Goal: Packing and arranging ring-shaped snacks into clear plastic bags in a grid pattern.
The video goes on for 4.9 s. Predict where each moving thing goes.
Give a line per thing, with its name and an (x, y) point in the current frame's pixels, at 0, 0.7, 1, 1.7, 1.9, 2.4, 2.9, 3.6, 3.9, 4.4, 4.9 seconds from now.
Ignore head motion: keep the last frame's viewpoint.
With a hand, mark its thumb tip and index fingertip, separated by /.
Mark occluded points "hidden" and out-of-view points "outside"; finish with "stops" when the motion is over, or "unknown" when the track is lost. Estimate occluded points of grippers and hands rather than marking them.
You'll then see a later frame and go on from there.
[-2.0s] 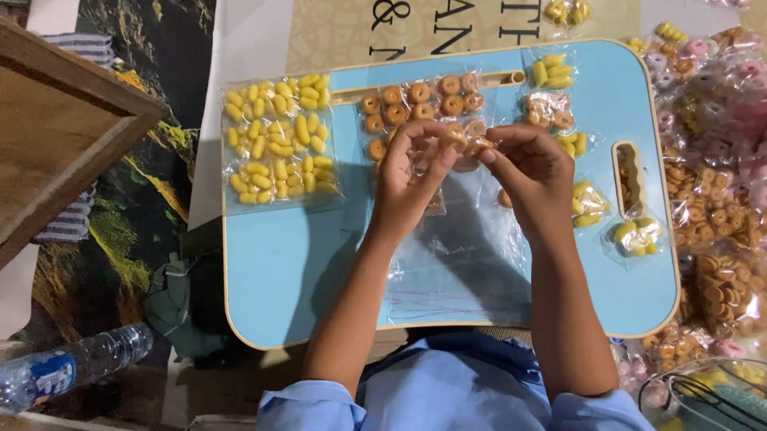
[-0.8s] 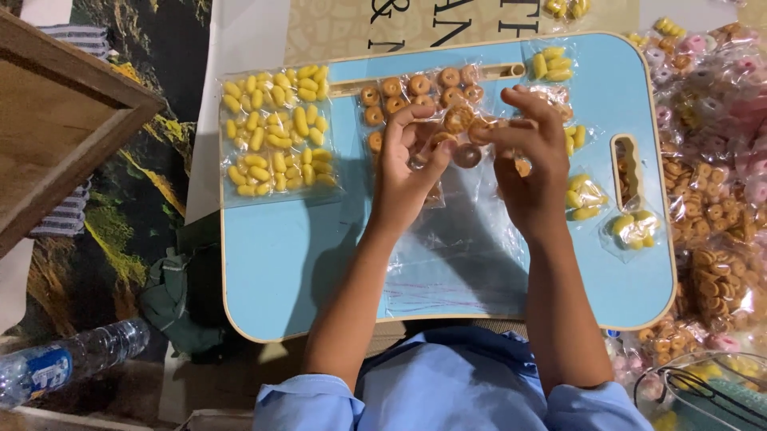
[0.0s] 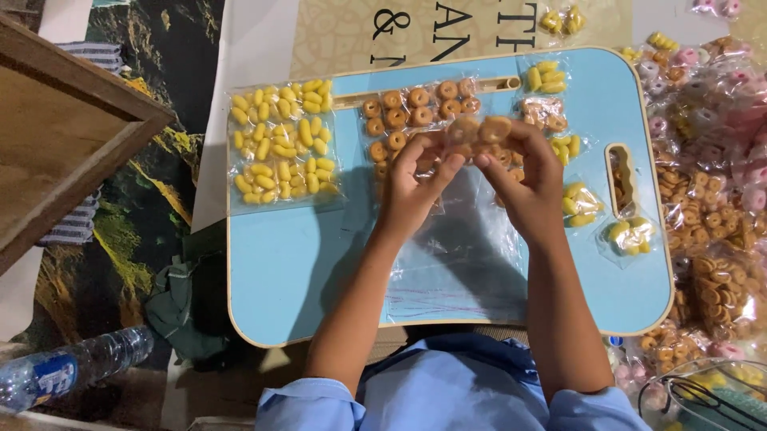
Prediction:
small packet of brown ring snacks: (477, 135) (479, 134) (524, 104) (479, 269) (447, 296) (458, 268) (469, 253) (481, 243) (483, 236) (458, 194) (448, 181)
large clear bag of ring snack packets: (431, 156) (431, 156) (431, 156) (431, 178) (434, 179) (433, 175) (435, 175) (433, 174) (433, 175) (426, 175) (424, 165)
left hand: (462, 158)/(455, 148) (469, 159)/(458, 139) (430, 145)/(421, 117) (441, 245)/(436, 242) (438, 245)/(437, 237) (437, 246)/(441, 238) (440, 245)/(441, 238) (439, 243)/(440, 238) (440, 241)/(441, 237) stops
right hand: (472, 158)/(489, 131) (484, 142)/(494, 125) (542, 109)/(561, 98) (505, 264)/(491, 254) (460, 301)/(454, 292) (471, 315)/(465, 277) (440, 333)/(445, 271) (446, 329)/(467, 270) (442, 321)/(467, 259) (425, 269)/(439, 217) (432, 243)/(436, 193)

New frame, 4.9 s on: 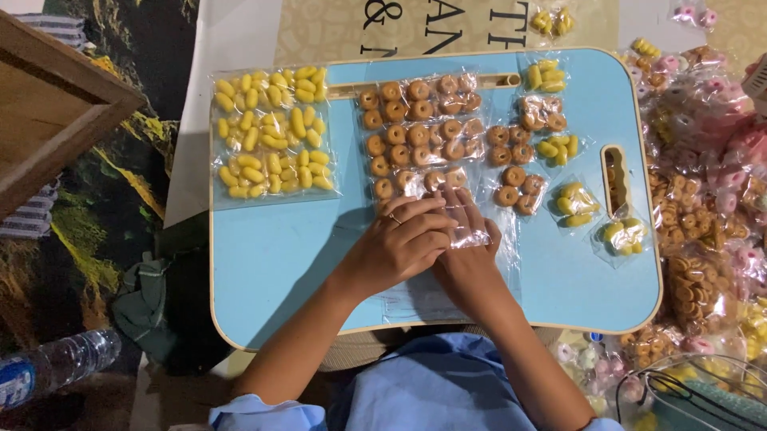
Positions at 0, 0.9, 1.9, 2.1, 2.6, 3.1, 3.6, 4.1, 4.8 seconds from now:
small packet of brown ring snacks: (446, 184) (442, 182) hidden hidden hidden hidden hidden (444, 206) (444, 206)
small packet of brown ring snacks: (542, 113) (542, 113) (542, 113) (542, 113) (542, 113) (544, 115) (542, 119) (599, 14) (479, 72)
large clear bag of ring snack packets: (425, 168) (435, 163) (455, 195) stops
left hand: (445, 242)/(446, 244) (445, 246)/(441, 247) (469, 202)/(476, 148) (477, 204)/(483, 146) (473, 203)/(478, 147) (479, 204)/(470, 153) (483, 209)/(477, 149) (562, 76)/(547, 56) (475, 75)/(453, 46)
right hand: (428, 246)/(434, 196) (432, 251)/(442, 196) (415, 278)/(431, 225) (415, 278)/(432, 225) (419, 285)/(427, 232) (551, 144)/(549, 103) (548, 126)/(536, 118) (627, 21)/outside (493, 103)/(513, 17)

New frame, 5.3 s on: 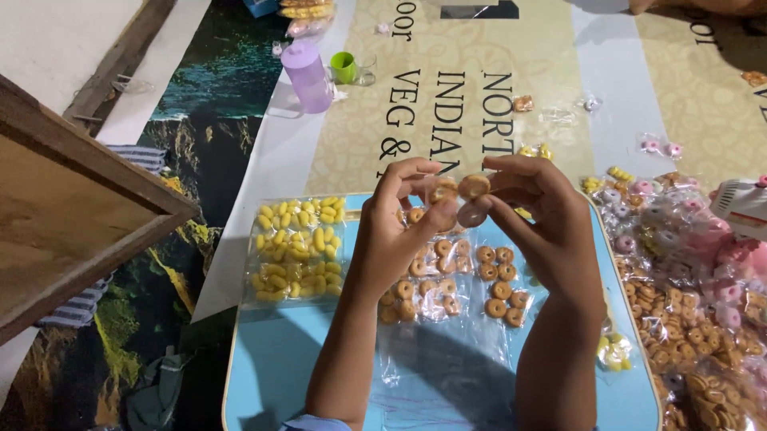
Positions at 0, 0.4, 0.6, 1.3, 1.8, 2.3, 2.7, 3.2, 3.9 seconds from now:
small packet of brown ring snacks: (458, 200) (452, 200) (455, 200) (457, 204) (466, 203) (441, 208) (459, 221) (465, 223) (468, 212)
left hand: (457, 207)/(438, 171) (452, 199)/(434, 165) (457, 211)/(438, 164) (458, 217)/(449, 181) (463, 222)/(450, 180) (424, 202)/(400, 140) (457, 228)/(427, 158) (461, 236)/(454, 185) (452, 212)/(443, 199)
right hand: (476, 203)/(483, 156) (471, 197)/(472, 169) (477, 196)/(481, 175) (496, 201)/(490, 192) (503, 200)/(498, 194) (480, 239)/(480, 231) (482, 233)/(505, 166) (493, 224)/(500, 213) (496, 205)/(503, 198)

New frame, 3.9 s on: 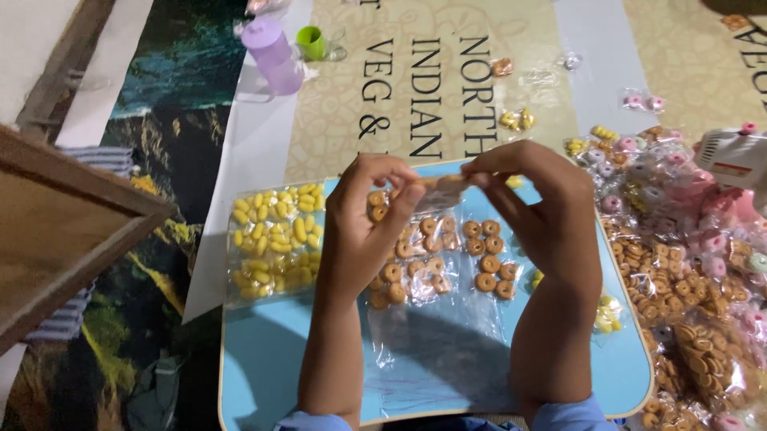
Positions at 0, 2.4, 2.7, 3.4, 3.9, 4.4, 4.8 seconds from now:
small packet of brown ring snacks: (440, 189) hidden (450, 348) (427, 305) (431, 290) (439, 261) (439, 248)
large clear bag of ring snack packets: (415, 269) (400, 243) stops
left hand: (422, 191)/(411, 178) (407, 303)/(419, 297) (412, 296)/(415, 302) (409, 303)/(415, 300) (411, 301)/(414, 301) (414, 304)/(414, 304) (423, 248)/(430, 217)

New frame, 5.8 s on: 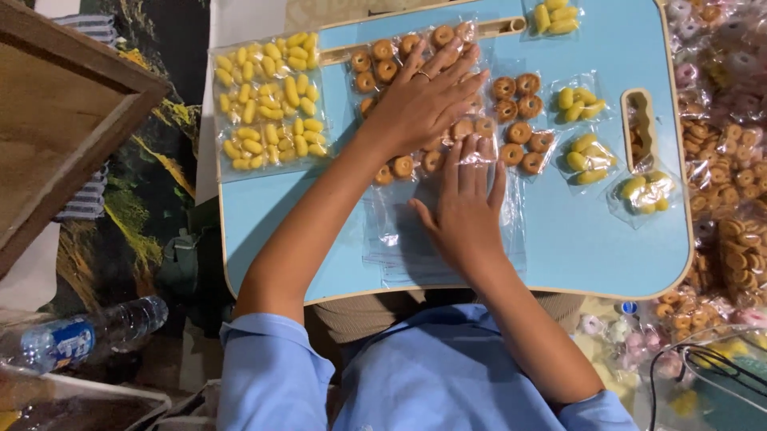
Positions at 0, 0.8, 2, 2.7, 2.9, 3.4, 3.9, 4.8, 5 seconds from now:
left hand: (467, 106)/(484, 73) (429, 110)/(467, 59) (471, 138)/(493, 98) (471, 137)/(487, 89) (462, 159)/(479, 119) (461, 166)/(482, 128) (460, 165)/(480, 128) (461, 158)/(484, 116) (460, 150)/(484, 110)
right hand: (415, 200)/(460, 145) (410, 203)/(454, 147) (414, 220)/(461, 166) (419, 228)/(459, 175) (419, 233)/(454, 179) (412, 242)/(441, 188) (406, 243)/(429, 188) (426, 268)/(434, 212) (466, 280)/(454, 238)

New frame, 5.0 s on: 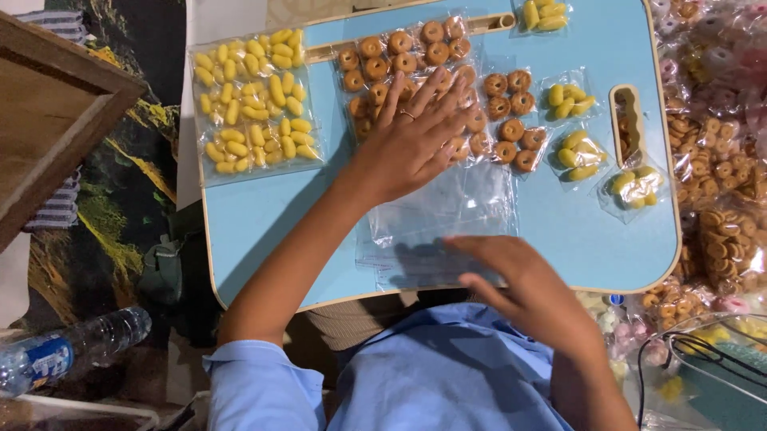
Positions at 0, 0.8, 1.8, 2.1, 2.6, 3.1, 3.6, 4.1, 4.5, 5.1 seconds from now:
small packet of brown ring snacks: (508, 93) (539, 71) (547, 67) stops
small packet of brown ring snacks: (519, 145) (529, 128) (546, 117) stops
small packet of yellow snacks: (569, 101) (593, 91) (604, 82) stops
left hand: (450, 148)/(473, 106) (478, 176)/(482, 120) (426, 116)/(422, 66) (418, 95)/(413, 45) (415, 102)/(414, 48) (410, 100)/(410, 46) (410, 107)/(404, 51) (412, 112)/(403, 52) (412, 114)/(408, 54) (415, 106)/(395, 49)
right hand: (460, 278)/(447, 237) (524, 122)/(525, 78) (434, 118)/(439, 70) (428, 92)/(432, 38) (418, 90)/(429, 43) (415, 91)/(435, 40) (420, 95)/(422, 47) (421, 105)/(422, 52) (417, 105)/(420, 54) (430, 90)/(443, 36)

